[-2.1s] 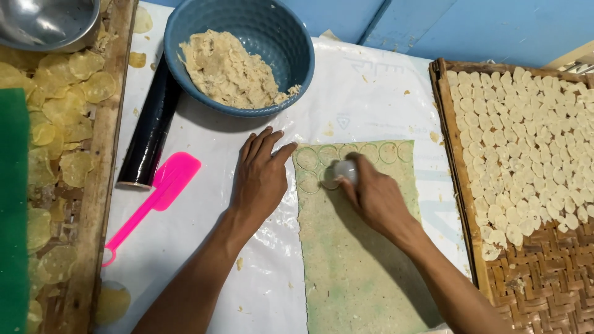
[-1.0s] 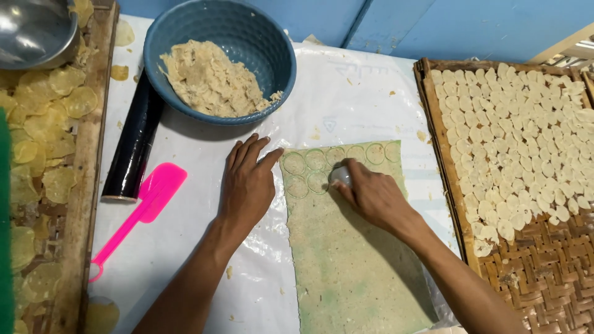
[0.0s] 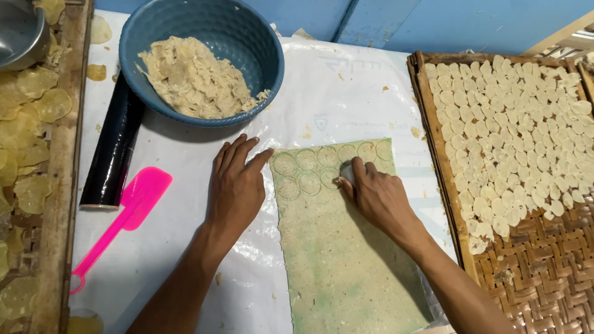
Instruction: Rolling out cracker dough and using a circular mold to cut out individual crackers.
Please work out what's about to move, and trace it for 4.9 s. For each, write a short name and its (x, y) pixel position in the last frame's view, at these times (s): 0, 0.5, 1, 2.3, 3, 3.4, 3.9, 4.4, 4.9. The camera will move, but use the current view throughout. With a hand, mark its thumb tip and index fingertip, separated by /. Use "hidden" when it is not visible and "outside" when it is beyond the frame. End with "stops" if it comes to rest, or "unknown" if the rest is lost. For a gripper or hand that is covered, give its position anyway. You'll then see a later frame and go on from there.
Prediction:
small white circular mold: (347, 173) (379, 173) (370, 172) (388, 171) (402, 158) (395, 139) (389, 125) (336, 160) (290, 184)
green sheet with rolled dough: (345, 238) (345, 238) (345, 238) (345, 238) (342, 239) (338, 225) (346, 212) stops
left hand: (255, 171)/(270, 152) (254, 172)/(270, 155) (256, 172)/(271, 153) (256, 174)/(272, 155) (260, 179)/(265, 169) (263, 175)/(266, 154) (259, 164)/(270, 140) (257, 162)/(252, 127) (260, 165)/(255, 131)
right hand: (342, 179)/(354, 169) (376, 181)/(383, 167) (363, 176)/(376, 169) (381, 175)/(395, 170) (407, 140)/(398, 161) (406, 123)/(395, 144) (390, 112)/(395, 117) (335, 170)/(338, 142) (288, 192)/(301, 173)

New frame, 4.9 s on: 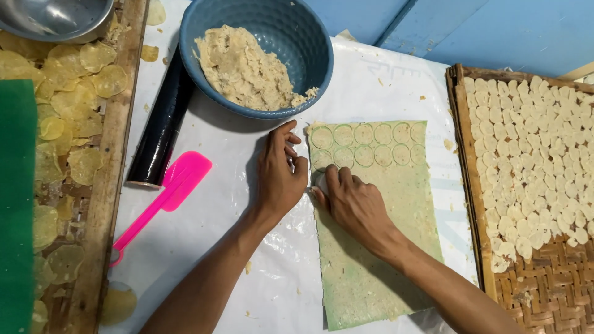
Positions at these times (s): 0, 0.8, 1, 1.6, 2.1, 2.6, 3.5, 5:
small white circular mold: (321, 182) (354, 181) (349, 178) (341, 178) (375, 181) (360, 172) (384, 177) (417, 179)
left hand: (296, 160)/(294, 126) (298, 161)/(300, 130) (299, 159)/(301, 130) (298, 161)/(302, 133) (298, 159)/(302, 133) (298, 157)/(303, 134) (297, 158)/(299, 134) (298, 162)/(300, 139)
right hand: (319, 189)/(332, 173) (352, 191)/(360, 169) (346, 186)/(356, 166) (339, 182)/(350, 166) (370, 189)/(379, 171) (354, 178)/(368, 168) (380, 181)/(385, 172) (412, 184)/(422, 172)

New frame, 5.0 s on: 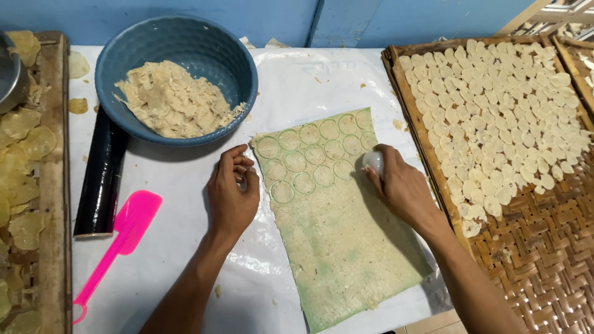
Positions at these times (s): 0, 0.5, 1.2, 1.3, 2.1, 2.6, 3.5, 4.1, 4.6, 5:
small white circular mold: (372, 162) (359, 162) (389, 151) (383, 160) (379, 157) (287, 211) (315, 201) (302, 204) (332, 194) (327, 195)
right hand: (369, 169)/(377, 155) (358, 167)/(364, 153) (387, 159)/(394, 146) (384, 167)/(388, 152) (378, 164)/(387, 154) (285, 221)/(291, 198) (314, 211)/(319, 189) (302, 212)/(309, 191) (329, 200)/(336, 184) (324, 201)/(332, 184)

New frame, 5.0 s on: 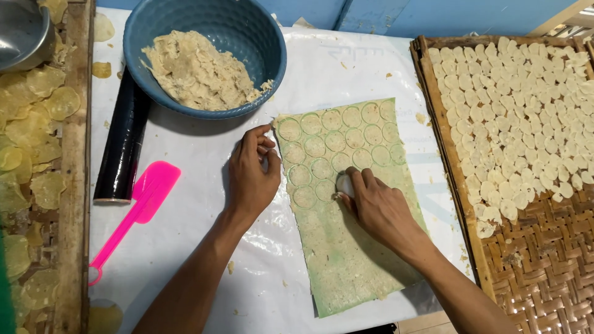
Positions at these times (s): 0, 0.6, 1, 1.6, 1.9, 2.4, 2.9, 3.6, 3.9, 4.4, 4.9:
small white circular mold: (345, 184) (363, 176) (369, 180) (366, 178) (391, 177) (382, 175) (415, 174) (403, 172) (389, 179) (307, 219) (313, 220)
right hand: (343, 190)/(352, 173) (358, 182)/(366, 167) (366, 188)/(373, 169) (364, 184)/(369, 170) (388, 185)/(395, 169) (378, 179)/(387, 169) (411, 179)/(418, 164) (400, 176)/(408, 167) (386, 188)/(394, 167) (305, 229)/(312, 207) (309, 229)/(317, 207)

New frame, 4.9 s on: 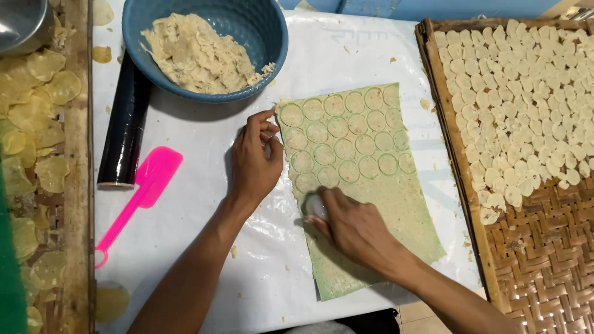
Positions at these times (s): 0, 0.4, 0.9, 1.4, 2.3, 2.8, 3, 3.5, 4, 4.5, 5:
small white circular mold: (316, 206) (367, 327) (360, 290) (361, 167) (334, 137) (359, 91) (366, 32) (347, 45) (370, 159) (360, 156) (361, 158)
green sheet with rolled dough: (355, 185) (355, 185) (359, 164) (363, 132) (363, 132) (363, 132) (363, 132) (362, 148) stops
right hand: (312, 215)/(320, 193) (372, 333)/(360, 314) (363, 293)/(349, 274) (355, 175)/(365, 155) (333, 143)/(344, 128) (350, 101)/(365, 81) (357, 37)/(376, 18) (337, 55)/(354, 41) (369, 168)/(374, 150) (357, 162)/(369, 150) (360, 162)/(367, 151)

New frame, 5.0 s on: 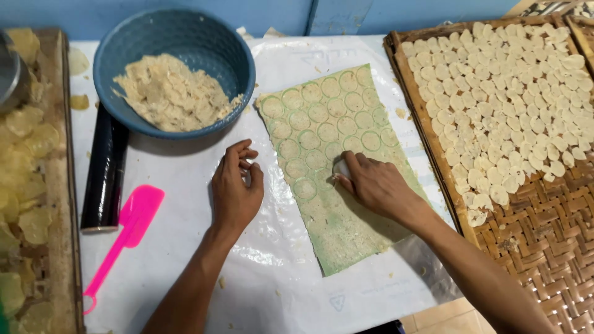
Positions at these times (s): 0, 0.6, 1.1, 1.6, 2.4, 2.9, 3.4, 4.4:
small white circular mold: (342, 169) (361, 161) (358, 161) (380, 157) (407, 150) (394, 149) (401, 170) (350, 283)
right hand: (340, 174)/(347, 162) (358, 169)/(366, 156) (353, 167)/(363, 159) (377, 165)/(382, 150) (405, 157)/(411, 142) (392, 158)/(399, 147) (396, 183)/(401, 163) (352, 298)/(340, 272)

